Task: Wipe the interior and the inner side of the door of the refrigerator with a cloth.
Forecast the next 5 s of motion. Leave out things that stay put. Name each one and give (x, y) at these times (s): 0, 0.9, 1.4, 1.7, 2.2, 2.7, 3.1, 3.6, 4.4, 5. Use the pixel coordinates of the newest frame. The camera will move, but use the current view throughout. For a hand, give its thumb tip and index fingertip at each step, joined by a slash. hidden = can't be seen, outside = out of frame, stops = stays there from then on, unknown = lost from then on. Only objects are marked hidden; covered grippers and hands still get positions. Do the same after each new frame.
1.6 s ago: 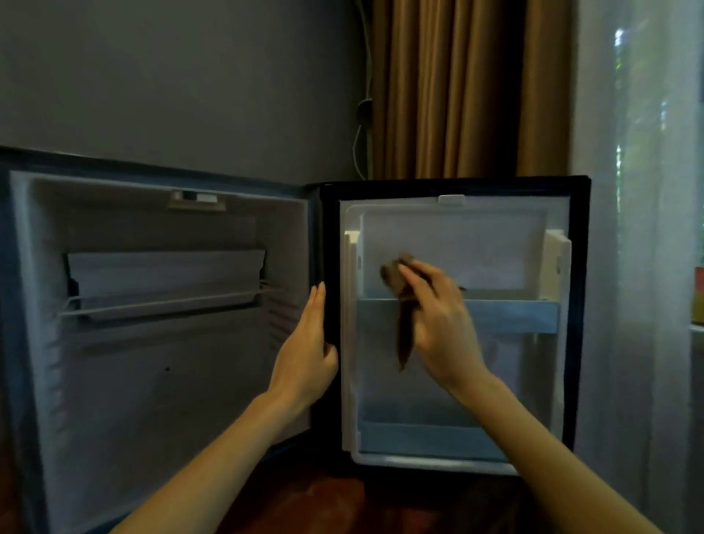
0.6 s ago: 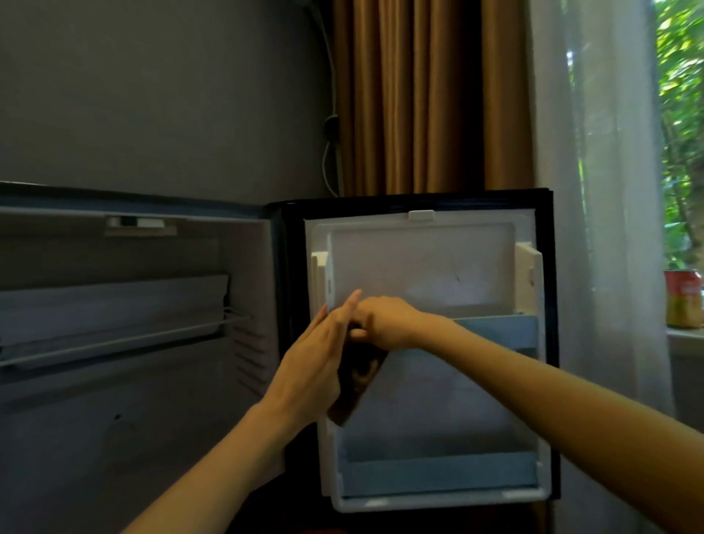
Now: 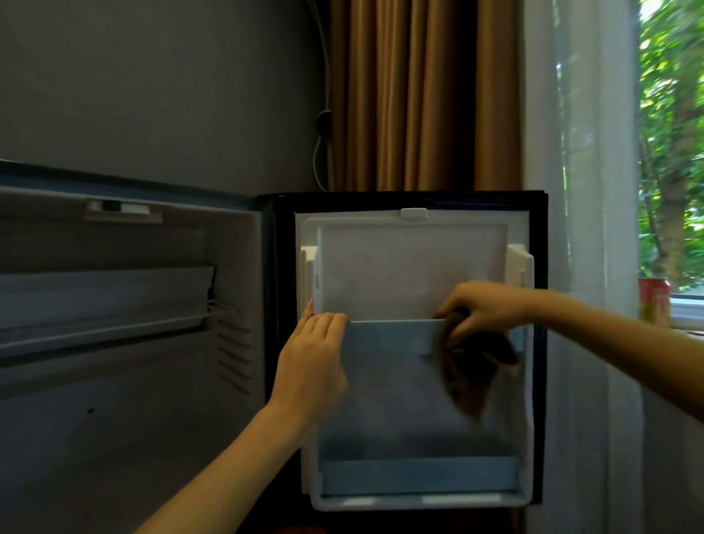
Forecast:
brown cleaning cloth: (471, 363) (371, 272) (387, 287) (477, 267) (351, 256) (431, 249) (492, 269) (495, 284) (503, 253) (498, 327)
left hand: (320, 359)/(340, 324) (378, 351)/(372, 338) (380, 335)/(371, 338) (376, 317)/(365, 330) (373, 332)/(362, 345) (370, 316)/(362, 320) (371, 311)/(364, 320) (374, 308)/(366, 318) (367, 351)/(367, 348) (370, 334)/(365, 313)
right hand: (445, 343)/(435, 336) (388, 284)/(362, 277) (416, 300)/(370, 297) (508, 300)/(458, 252) (352, 249)/(319, 222) (444, 236)/(422, 208) (510, 249)/(540, 203) (514, 259)/(534, 238) (537, 242)/(536, 222) (499, 311)/(492, 310)

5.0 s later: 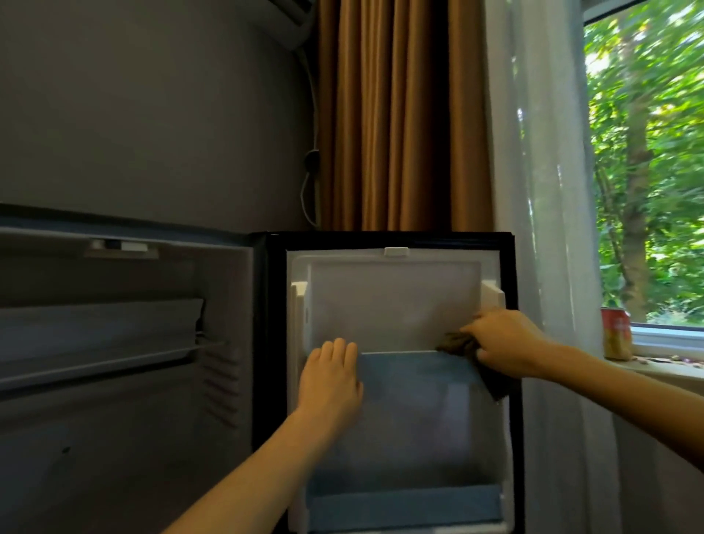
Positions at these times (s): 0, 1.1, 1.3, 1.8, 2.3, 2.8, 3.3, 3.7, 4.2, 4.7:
brown cleaning cloth: (475, 358) (270, 309) (282, 371) (306, 458) (403, 405) (359, 469) (416, 498) (340, 503) (471, 482) (423, 480)
mini fridge door with blue racks: (396, 383) (401, 381) (402, 381) (388, 367) (373, 362) (386, 369) (408, 375) (407, 370) (401, 370) (397, 368)
left hand: (356, 365)/(352, 345) (198, 396)/(221, 376) (219, 405)/(240, 386) (254, 454)/(275, 435) (316, 450)/(335, 432) (330, 467)/(347, 423) (299, 507)/(312, 476) outside/(312, 497) outside/(314, 525) outside/(319, 510)
right hand: (475, 343)/(470, 341) (285, 316)/(273, 298) (292, 379)/(288, 360) (319, 440)/(311, 433) (394, 424)/(398, 410) (344, 482)/(343, 477) (414, 533)/(415, 494) (342, 519)/(355, 498) (470, 469)/(457, 463) (443, 495)/(442, 469)

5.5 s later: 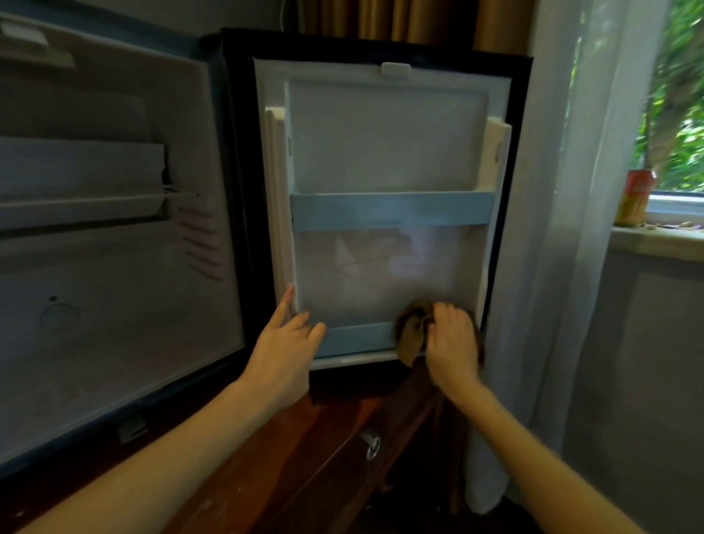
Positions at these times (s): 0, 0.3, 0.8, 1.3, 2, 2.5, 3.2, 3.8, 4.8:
brown cleaning cloth: (418, 329) (337, 299) (365, 292) (371, 288) (347, 264) (362, 280) (550, 297) (526, 148) (510, 289)
mini fridge door with blue racks: (385, 222) (385, 219) (393, 218) (398, 220) (399, 219) (387, 218) (382, 223) (373, 225) (373, 228)
left hand: (287, 365)/(303, 338) (287, 363)/(302, 344) (306, 343)/(322, 314) (291, 379)/(306, 342) (299, 369)/(302, 340) (300, 377)/(310, 341) (389, 345)/(377, 312) (437, 354)/(443, 335) (434, 369)/(441, 352)
right hand: (435, 323)/(432, 320) (349, 300)/(350, 273) (370, 310)/(342, 308) (384, 305)/(345, 304) (347, 270)/(350, 250) (342, 295)/(378, 272) (556, 311)/(568, 281) (513, 175)/(520, 156) (500, 299)/(510, 269)

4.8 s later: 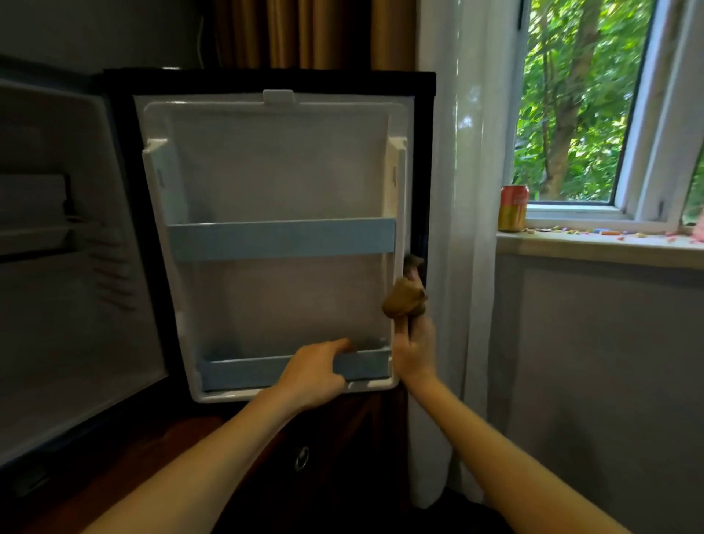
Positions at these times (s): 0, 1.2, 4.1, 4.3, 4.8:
brown cleaning cloth: (405, 294) (419, 165) (152, 430) (167, 438) (242, 411)
mini fridge door with blue racks: (284, 248) (282, 254) (311, 245) stops
left hand: (347, 373)/(355, 356) (349, 370)/(358, 358) (136, 415)/(134, 400) (155, 423)/(166, 413) (210, 374)/(227, 376)
right hand: (394, 303)/(405, 276) (417, 202)/(420, 160) (178, 407)/(150, 410) (179, 411)/(166, 434) (277, 352)/(296, 361)

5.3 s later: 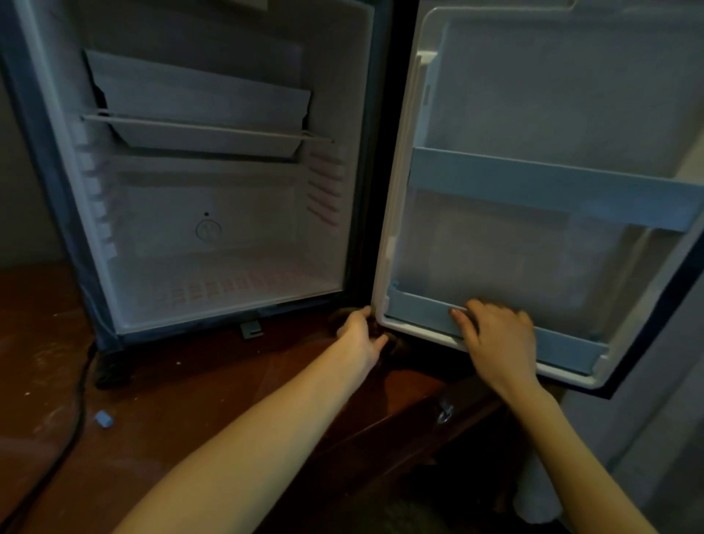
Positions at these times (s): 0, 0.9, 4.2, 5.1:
brown cleaning cloth: (380, 337) (416, 350) (602, 370) (664, 305)
mini fridge door with blue racks: (544, 200) (547, 198) (524, 191) (514, 192)
left hand: (373, 312)/(375, 314) (412, 342)/(420, 343) (466, 298)/(449, 301) (546, 330)/(537, 319)
right hand: (456, 308)/(469, 326) (456, 296)/(463, 309) (567, 363)/(598, 362) (643, 323)/(648, 305)

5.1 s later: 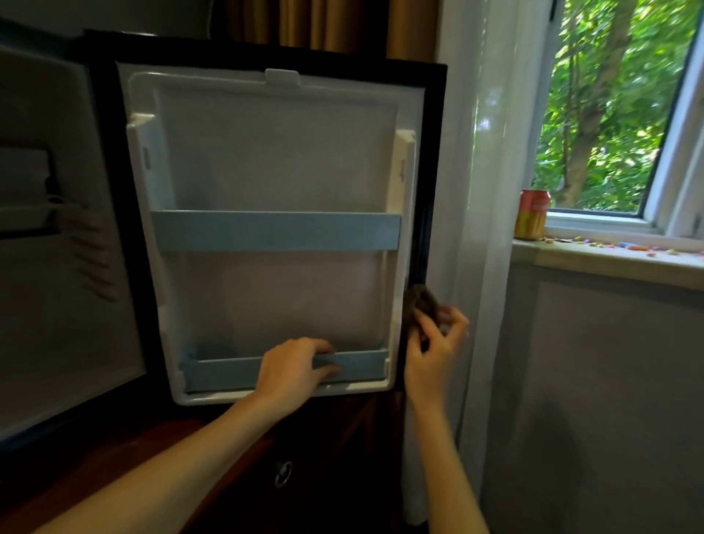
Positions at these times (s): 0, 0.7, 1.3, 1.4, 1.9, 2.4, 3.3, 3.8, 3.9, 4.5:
brown cleaning cloth: (421, 306) (414, 342) (348, 365) (313, 356) (241, 356) (211, 336) (202, 354) (245, 359) (253, 360) hidden
mini fridge door with blue racks: (277, 238) (277, 239) (286, 242) (287, 242) (300, 238) (307, 237) (303, 240) (293, 240) stops
left hand: (342, 356)/(338, 346) (319, 374)/(329, 359) (224, 391)/(234, 361) (197, 399)/(227, 355) (152, 403)/(169, 327) (154, 428)/(184, 375) (169, 409)/(187, 377) (188, 396)/(175, 387) (186, 398)/(177, 387) (173, 410)/(176, 379)
right hand: (412, 325)/(413, 309) (409, 361)/(413, 340) (330, 362)/(322, 344) (297, 360)/(288, 346) (235, 355)/(236, 362) (211, 349)/(205, 350) (213, 366)/(205, 377) (302, 359)/(337, 368) (261, 373)/(272, 380) (287, 376)/(348, 374)

